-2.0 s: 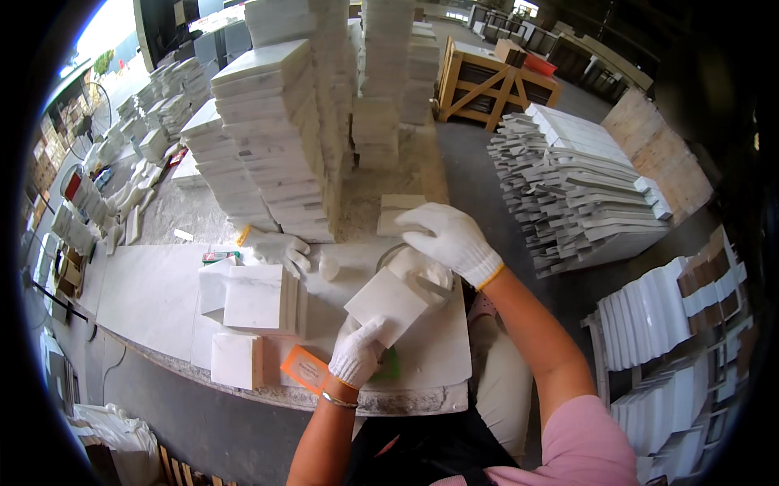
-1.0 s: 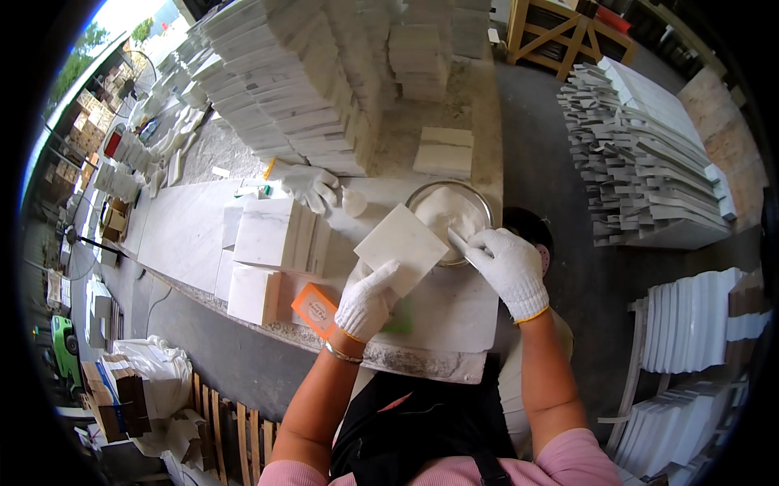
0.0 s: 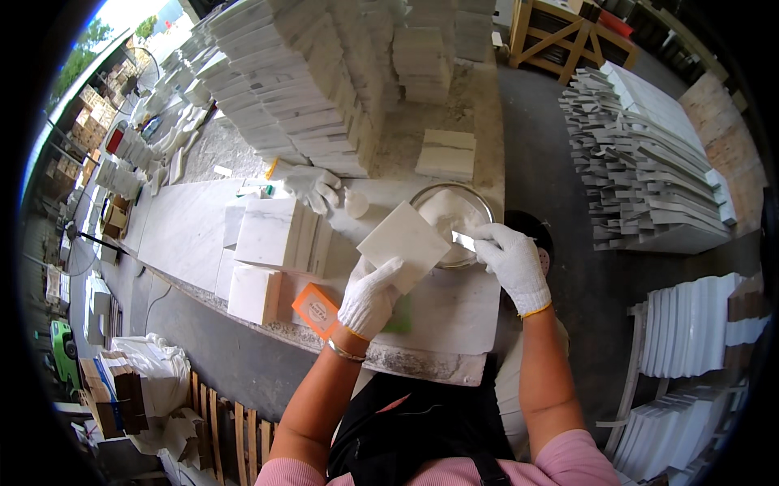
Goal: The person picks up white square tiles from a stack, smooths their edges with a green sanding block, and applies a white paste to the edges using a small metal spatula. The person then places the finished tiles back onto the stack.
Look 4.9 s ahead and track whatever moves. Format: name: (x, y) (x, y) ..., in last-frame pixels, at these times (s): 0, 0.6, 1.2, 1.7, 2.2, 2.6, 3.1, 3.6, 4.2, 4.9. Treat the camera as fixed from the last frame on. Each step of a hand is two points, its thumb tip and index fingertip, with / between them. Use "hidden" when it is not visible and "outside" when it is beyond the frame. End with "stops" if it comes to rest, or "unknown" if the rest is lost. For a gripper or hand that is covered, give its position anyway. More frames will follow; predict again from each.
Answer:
white square marble tile: (403, 247) (404, 247) (401, 247) (408, 234) (399, 261) (409, 267) (409, 269) (402, 267) stops
small flat metal spatula: (466, 242) (459, 235) (467, 234) (465, 240) (453, 243) (437, 243) stops
small translucent glue bottle: (355, 203) (355, 203) (355, 203) (355, 203) (355, 203) (355, 203) (385, 183) (477, 250) (474, 258) (473, 257)
left hand: (398, 260)/(396, 236) (400, 261)/(400, 236) (401, 263)/(398, 236) (409, 259)/(396, 232) (384, 274)/(391, 253) (399, 283)/(405, 260) (396, 281)/(402, 264) (388, 279)/(395, 260) stops
right hand: (479, 241)/(475, 237) (480, 243)/(474, 232) (486, 240)/(484, 231) (481, 242)/(479, 237) (482, 228)/(487, 211) (395, 199)/(384, 167) (393, 201)/(386, 188) (494, 260)/(484, 240) (491, 271)/(480, 251) (490, 269)/(482, 251)

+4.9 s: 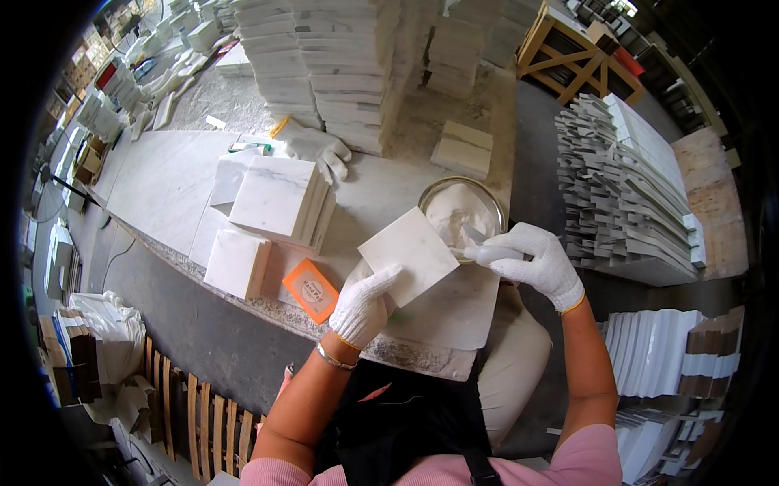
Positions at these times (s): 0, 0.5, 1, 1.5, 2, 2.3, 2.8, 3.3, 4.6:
white square marble tile: (408, 256) (409, 257) (409, 257) (412, 258) (414, 261) (412, 259) (406, 247) (410, 223) (426, 215)
small flat metal spatula: (476, 236) (476, 236) (476, 236) (476, 236) (476, 236) (476, 236) (490, 240) (496, 231) (518, 225)
small translucent glue bottle: (491, 255) (492, 253) (490, 251) (449, 189) (376, 187) stops
left hand: (396, 268)/(401, 243) (397, 267)/(402, 243) (399, 268)/(404, 244) (400, 269)/(404, 248) (403, 274)/(405, 252) (401, 271)/(404, 249) (399, 259)/(397, 235) (413, 240)/(406, 218) (424, 238)/(415, 213)
right hand: (498, 269)/(491, 250) (498, 267)/(490, 249) (496, 264)/(487, 246) (457, 207)/(447, 188) (388, 190)/(376, 179) (447, 180)/(441, 166) (488, 243)/(491, 229) (483, 231)/(479, 226) (497, 241)/(500, 227)

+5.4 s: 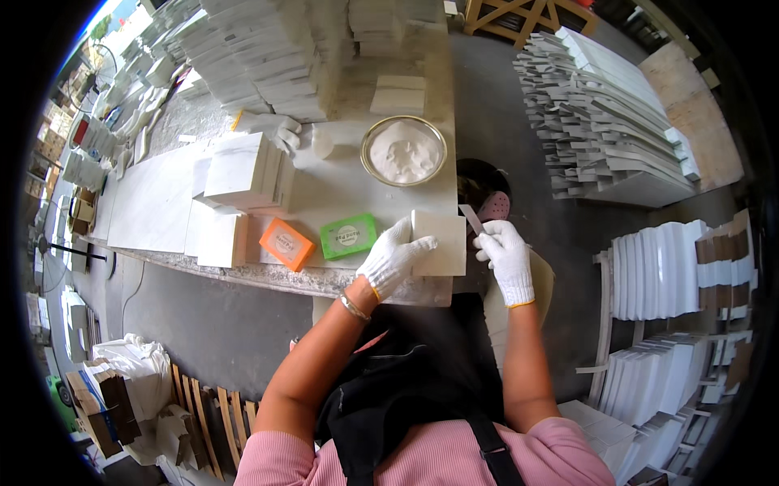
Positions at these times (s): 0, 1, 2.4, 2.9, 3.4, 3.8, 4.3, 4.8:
white square marble tile: (438, 243) (439, 241) (438, 240) (436, 240) (433, 241) (436, 222) (439, 243) (445, 243)
small flat metal spatula: (472, 220) (459, 236) (449, 262) (449, 275) (488, 251) (505, 251) (472, 219) (399, 225)
left hand: (435, 240)/(431, 225) (433, 272)/(426, 218) (431, 272)/(426, 219) (431, 273)/(426, 218) (446, 273)/(445, 229) (419, 230)/(421, 208) (420, 241)/(425, 225) (423, 243)/(426, 222)
right hand: (482, 236)/(482, 229) (474, 251)/(471, 233) (467, 275)/(462, 259) (468, 285)/(464, 270) (490, 271)/(488, 250) (507, 269)/(502, 253) (491, 219)/(485, 213) (426, 222)/(407, 211)

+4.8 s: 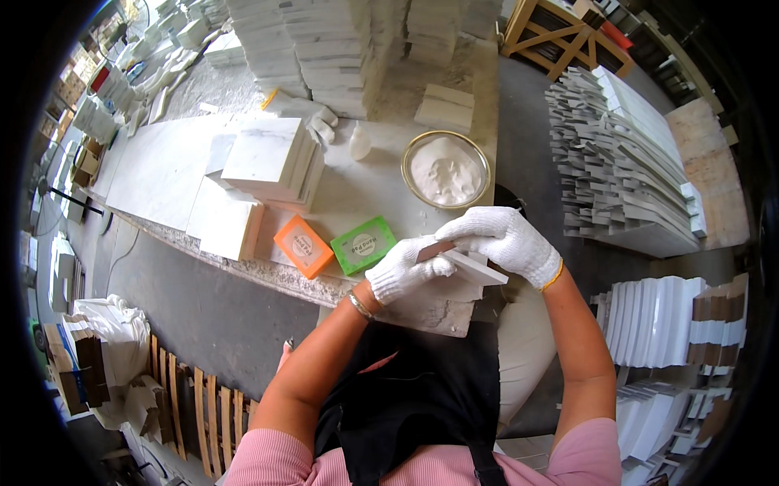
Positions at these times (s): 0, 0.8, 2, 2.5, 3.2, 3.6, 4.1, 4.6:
white square marble tile: (471, 271) (476, 272) (477, 270) (474, 261) (463, 266) (458, 275) (454, 273) (424, 220)
small flat metal spatula: (436, 249) (463, 255) (444, 257) (499, 269) (458, 300) (475, 309) (497, 291) (470, 176)
left hand: (449, 268)/(453, 246) (455, 266)/(460, 253) (451, 264)/(459, 252) (458, 261)/(460, 244) (468, 246)/(468, 232) (476, 258)/(475, 238) (438, 305)/(447, 235) (419, 260)/(406, 184)
right hand: (462, 249)/(444, 234) (493, 256)/(470, 240) (474, 254)/(455, 243) (516, 273)/(505, 249) (475, 305)/(466, 298) (475, 318)/(467, 310) (508, 307)/(504, 291) (488, 181)/(482, 176)

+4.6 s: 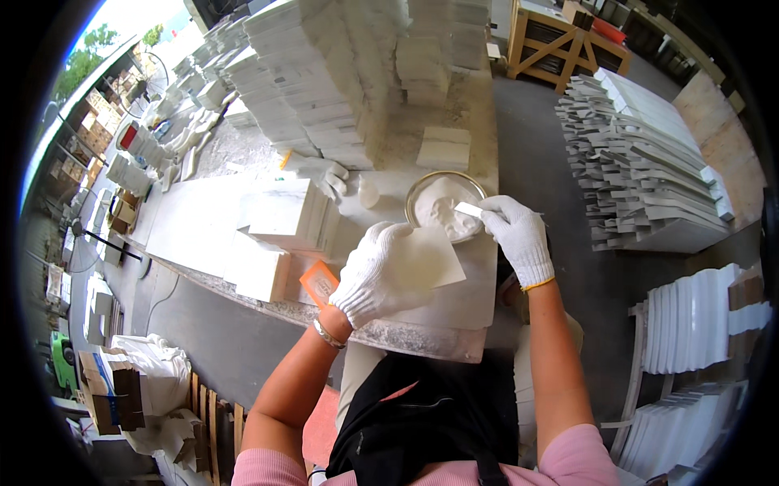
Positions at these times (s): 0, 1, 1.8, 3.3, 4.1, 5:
white square marble tile: (427, 258) (411, 227) (415, 225) (474, 304) stops
small flat metal spatula: (470, 210) (454, 216) (461, 207) (495, 300) (490, 284) (500, 279)
left hand: (427, 295)/(407, 227) (411, 257)/(403, 194) (416, 244)/(427, 188) (459, 332)/(465, 263) stops
right hand: (486, 213)/(482, 209) (462, 215)/(461, 213) (479, 212)/(475, 204) (513, 309)/(508, 295) (508, 294)/(502, 279) (515, 294)/(509, 280)

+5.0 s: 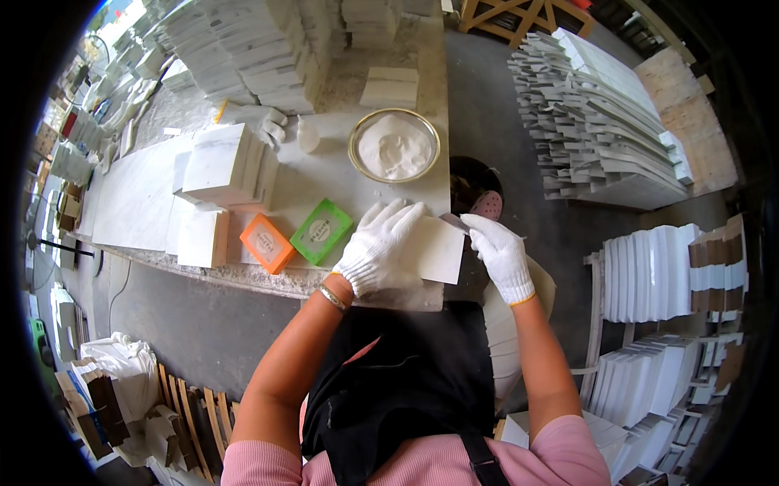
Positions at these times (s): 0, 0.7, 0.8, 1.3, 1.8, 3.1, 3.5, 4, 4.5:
small flat metal spatula: (454, 221) (470, 242) (470, 237) (449, 259) (493, 259) (463, 218) (462, 229) (441, 232) (433, 255)
left hand: (415, 278)/(419, 205) (413, 277)/(419, 205) (417, 278)/(423, 204) (414, 279)/(418, 203) (413, 275)/(417, 201) (434, 289)/(416, 220) (403, 278)/(412, 234) (427, 286)/(405, 221) (427, 284)/(404, 220)
right hand: (472, 237)/(464, 222) (478, 265)/(474, 251) (474, 259)/(474, 245) (466, 275)/(465, 266) (492, 284)/(494, 276) (482, 232)/(479, 231) (480, 237)/(477, 236) (463, 238)/(454, 229) (457, 262)/(450, 249)

